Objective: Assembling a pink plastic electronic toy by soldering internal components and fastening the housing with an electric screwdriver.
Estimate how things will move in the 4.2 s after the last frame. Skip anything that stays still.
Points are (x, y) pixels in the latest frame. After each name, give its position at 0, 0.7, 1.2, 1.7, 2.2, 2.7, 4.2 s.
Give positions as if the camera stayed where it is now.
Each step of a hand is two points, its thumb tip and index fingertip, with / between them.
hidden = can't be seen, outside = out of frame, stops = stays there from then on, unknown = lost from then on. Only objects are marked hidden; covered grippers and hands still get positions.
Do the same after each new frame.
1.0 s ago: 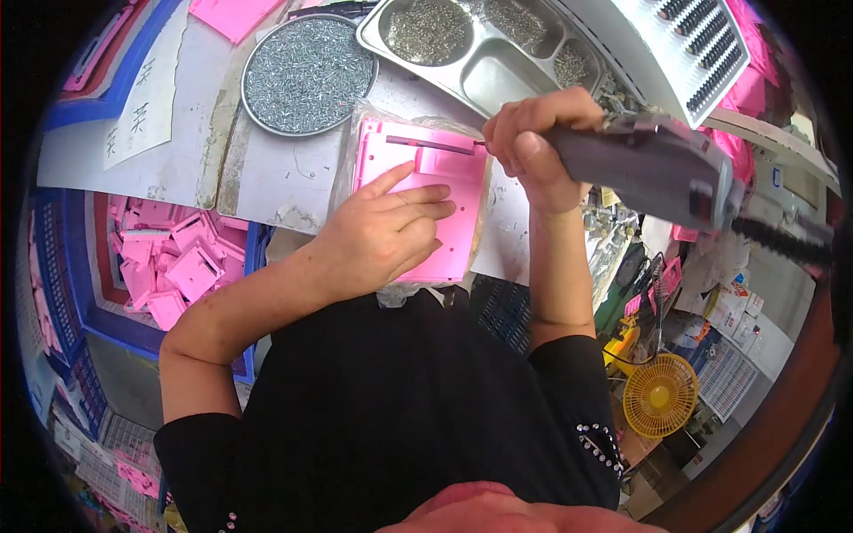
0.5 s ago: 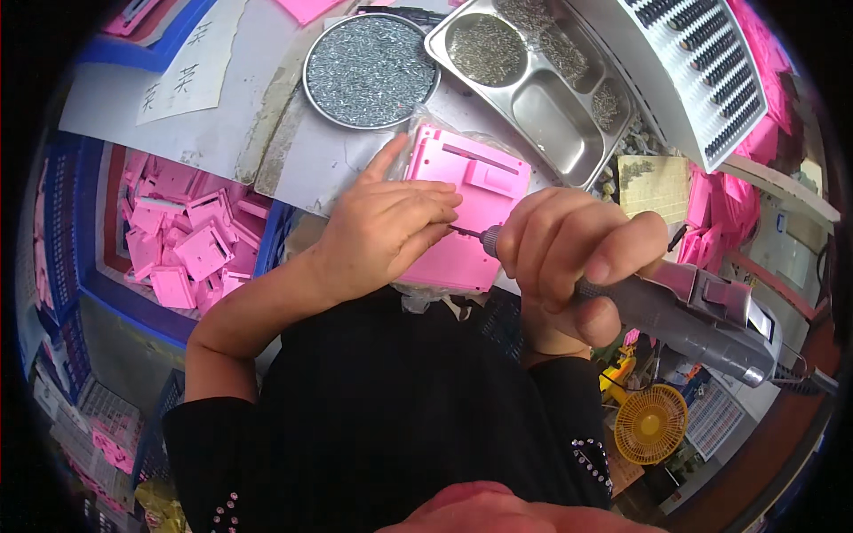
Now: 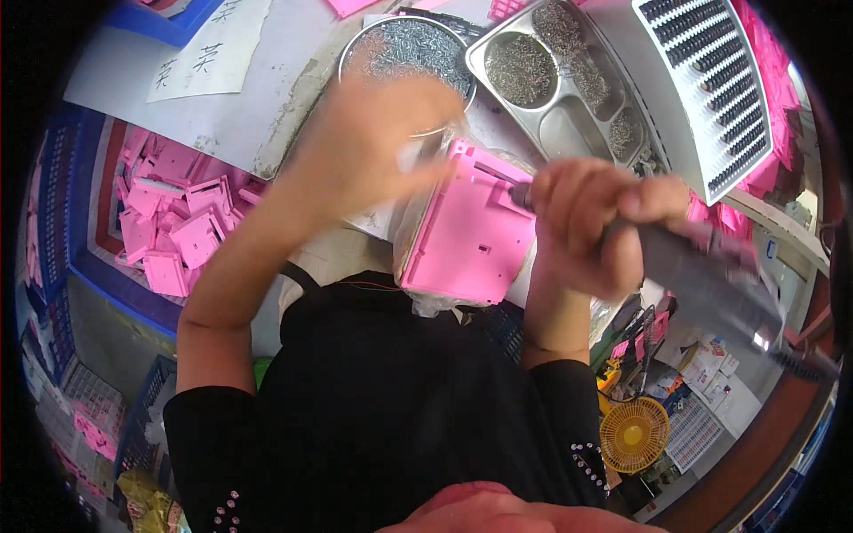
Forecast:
gray electric screwdriver: (660, 266) (629, 195) (613, 214) (641, 301) (586, 342) (524, 378) (494, 443)
left hand: (439, 142)/(438, 122) (421, 75)/(416, 74) (430, 110)/(421, 102) (439, 207)/(436, 196) (388, 191)/(374, 186) (399, 245)/(388, 234) (406, 256)/(435, 243)
right hand: (623, 251)/(633, 200) (522, 138)/(546, 146) (503, 175)/(522, 151) (601, 301)/(610, 227) (500, 308)/(534, 266) (412, 292)/(447, 284) (413, 359)/(436, 344)

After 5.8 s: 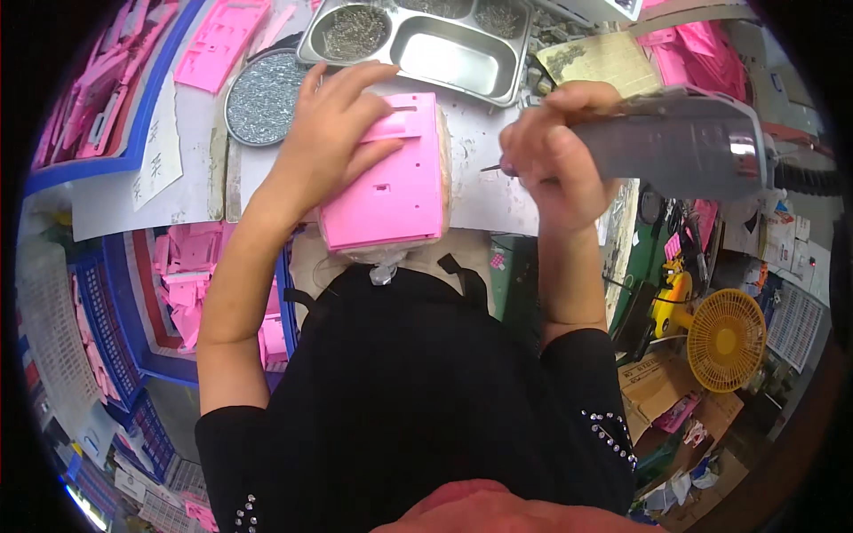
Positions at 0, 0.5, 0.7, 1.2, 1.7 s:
gray electric screwdriver: (646, 147) (609, 76) (616, 57) (644, 68) outside
closed pink plastic toy housing: (382, 173) (231, 297) hidden hidden hidden
left hand: (384, 138)/(374, 107) (216, 306)/(223, 303) (171, 169)/(166, 162) unknown
right hand: (549, 138)/(548, 91) (540, 75)/(538, 43) (539, 65)/(544, 40) (579, 72)/(588, 45) (481, 37)/(364, 41)

